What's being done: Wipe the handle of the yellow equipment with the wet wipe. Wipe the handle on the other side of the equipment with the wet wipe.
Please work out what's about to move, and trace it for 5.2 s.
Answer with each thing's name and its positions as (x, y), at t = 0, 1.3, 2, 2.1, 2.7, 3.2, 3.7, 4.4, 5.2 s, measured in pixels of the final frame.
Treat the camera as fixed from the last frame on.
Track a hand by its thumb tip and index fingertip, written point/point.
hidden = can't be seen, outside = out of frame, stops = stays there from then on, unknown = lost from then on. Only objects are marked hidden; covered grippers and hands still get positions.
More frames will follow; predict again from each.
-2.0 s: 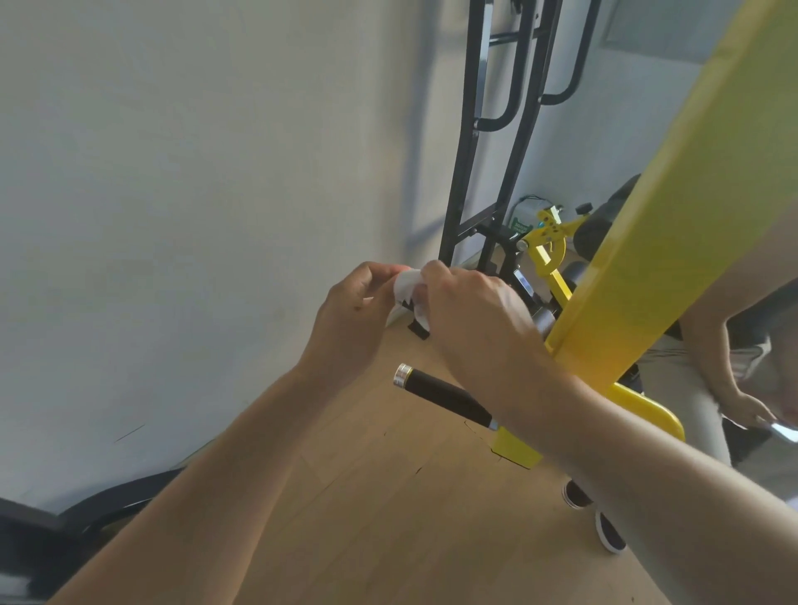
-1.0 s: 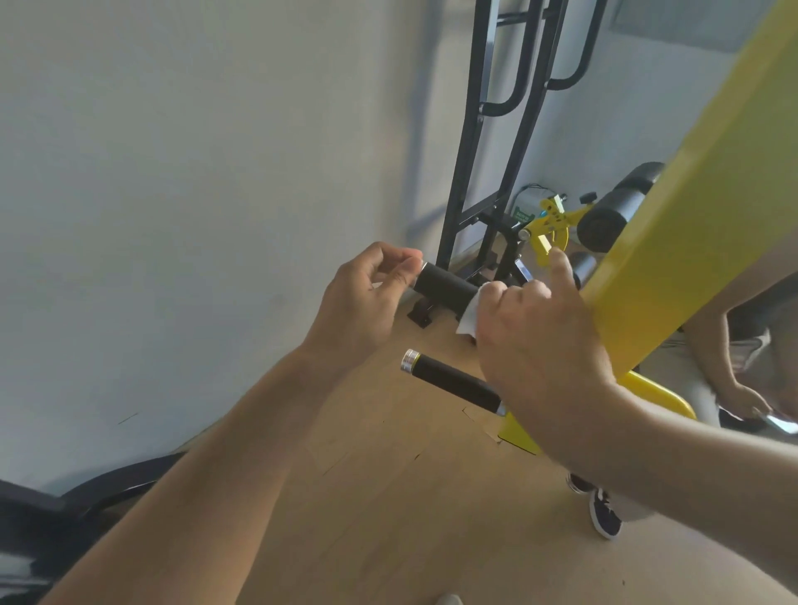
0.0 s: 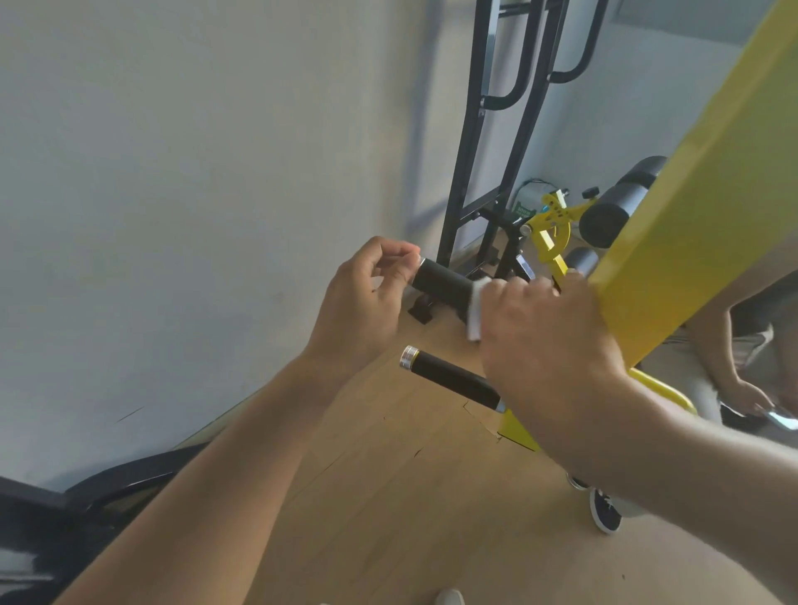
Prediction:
white wet wipe: (476, 309) (510, 316) outside outside hidden hidden hidden hidden hidden
left hand: (411, 254)/(419, 257) (422, 249)/(430, 249) outside/(342, 574) outside unknown
right hand: (492, 314)/(501, 294) (536, 328)/(535, 269) outside outside unknown

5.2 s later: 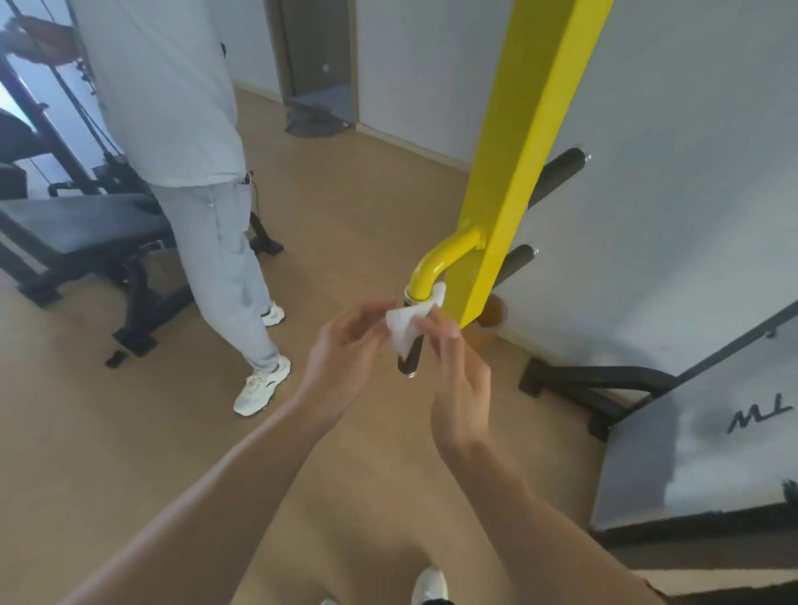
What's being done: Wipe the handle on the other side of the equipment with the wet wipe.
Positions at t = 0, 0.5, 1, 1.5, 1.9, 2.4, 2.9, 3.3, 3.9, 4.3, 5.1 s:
white wet wipe: (410, 322) (404, 329) (385, 342) (377, 337) (380, 340) (391, 331) (397, 330) (393, 341) (394, 401) (305, 323) (373, 234)
left hand: (396, 318)/(407, 305) (415, 289)/(409, 268) (427, 270)/(425, 271) (423, 262)/(415, 261) (425, 262)/(417, 267) (434, 270)/(427, 272) (434, 270)/(429, 268) (433, 270)/(425, 269) (398, 283)/(398, 263) (285, 288)/(304, 299) (376, 203)/(377, 212)
right hand: (436, 322)/(412, 334) (411, 302)/(411, 294) (395, 327)/(401, 330) (386, 322)/(396, 320) (383, 328)/(394, 321) (401, 315)/(403, 310) (399, 309)/(407, 303) (394, 321)/(403, 315) (383, 384)/(387, 396) (300, 317)/(315, 318) (378, 232)/(377, 237)

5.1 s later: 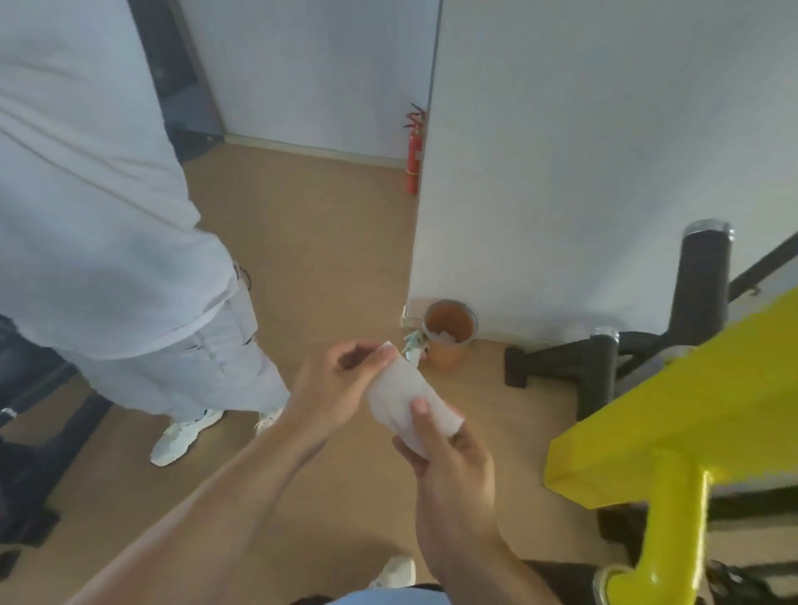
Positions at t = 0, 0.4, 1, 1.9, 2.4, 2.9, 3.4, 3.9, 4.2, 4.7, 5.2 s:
white wet wipe: (409, 399) (507, 354) (587, 332) (588, 337) (600, 358) (598, 411) (602, 417) (597, 376) (588, 338) (585, 347) (597, 357)
left hand: (392, 346)/(395, 356) (511, 311)/(507, 319) (554, 301)/(556, 315) (610, 327)/(618, 335) (616, 332)/(630, 344) (621, 336)/(629, 349) (628, 337)/(637, 347) (624, 331)/(634, 339) (617, 330)/(625, 339) (609, 337)/(619, 347) (615, 338)/(623, 347)
right hand: (422, 402)/(414, 400) (522, 339)/(514, 350) (601, 338)/(613, 337) (609, 334)/(610, 338) (602, 365)/(620, 377) (588, 438)/(635, 439) (604, 437)/(650, 443) (598, 382)/(631, 408) (599, 334)/(619, 354) (594, 349)/(609, 367) (598, 362)/(621, 371)

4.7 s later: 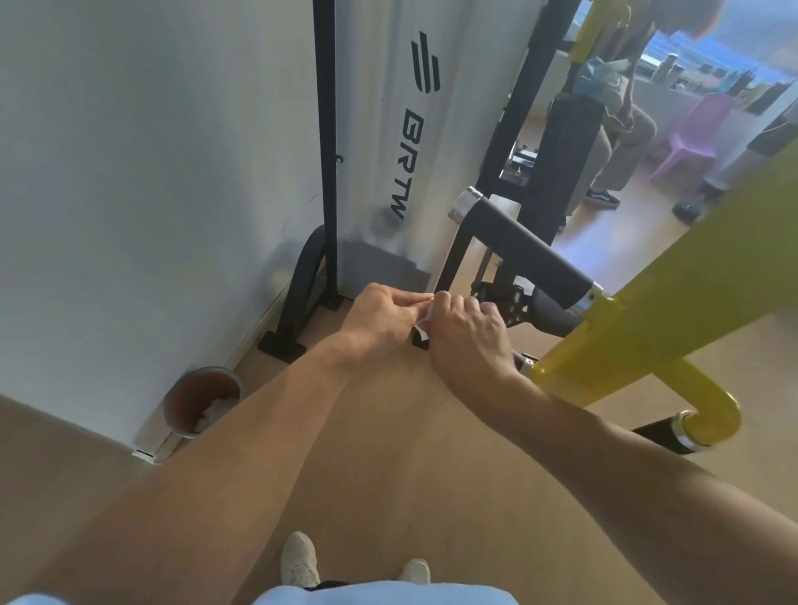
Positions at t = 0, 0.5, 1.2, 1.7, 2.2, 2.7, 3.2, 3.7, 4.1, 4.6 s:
white wet wipe: (424, 321) (435, 316) (476, 347) (474, 344) (503, 201) (484, 225) (485, 239) (486, 254) (482, 247) (512, 260)
left hand: (434, 300)/(437, 295) (436, 296)/(436, 292) (437, 296)/(434, 296) (433, 297)/(433, 295) (423, 216)/(428, 203) (459, 178)/(466, 171) (467, 171)/(472, 168) stops
right hand: (437, 317)/(445, 312) (446, 320)/(453, 307) (504, 358)/(516, 330) (496, 342)/(503, 331) (531, 222)/(528, 195) (487, 238)/(502, 180) (484, 229)/(520, 228) (510, 241)/(510, 145) (511, 233)/(516, 222) (531, 251)/(545, 251)

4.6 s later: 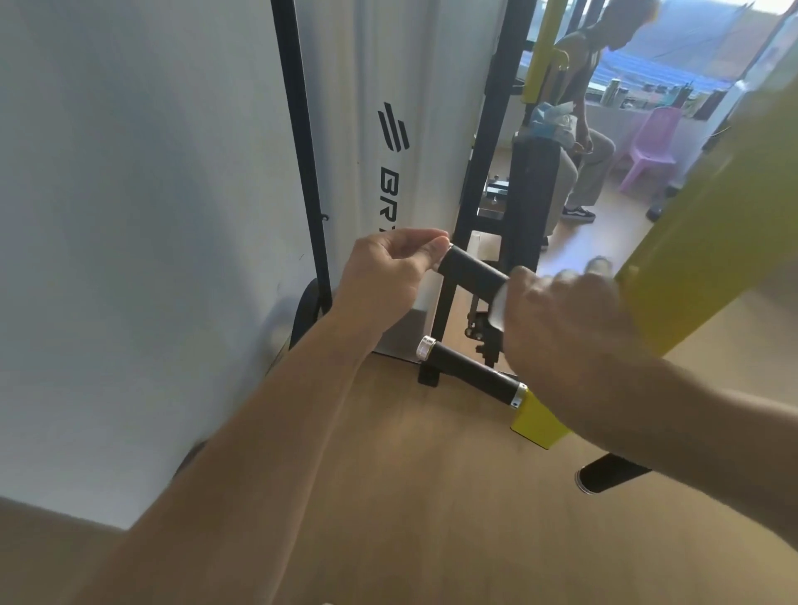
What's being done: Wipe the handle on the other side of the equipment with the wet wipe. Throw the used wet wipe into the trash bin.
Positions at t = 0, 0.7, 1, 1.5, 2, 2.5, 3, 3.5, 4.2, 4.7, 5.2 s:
white wet wipe: (497, 308) (510, 308) hidden hidden hidden (519, 329) (412, 404) (402, 401) (472, 299) (291, 468) (156, 517)
left hand: (440, 233)/(445, 229) (445, 235)/(446, 227) (446, 232)/(444, 228) (450, 231)/(450, 230) (450, 239)/(451, 239) (449, 245)/(446, 245) (368, 319)/(391, 327) (386, 391)/(387, 400) (409, 313)/(404, 290) (258, 461)/(301, 449) (143, 505)/(160, 502)
right hand: (513, 299)/(526, 295) (526, 300)/(547, 290) (448, 264)/(472, 247) (441, 266)/(456, 245) (450, 272)/(468, 253) (547, 336)/(567, 286) (407, 413)/(421, 388) (422, 342)/(389, 382) (513, 304)/(476, 274) (289, 436)/(295, 446) (181, 501)/(150, 508)

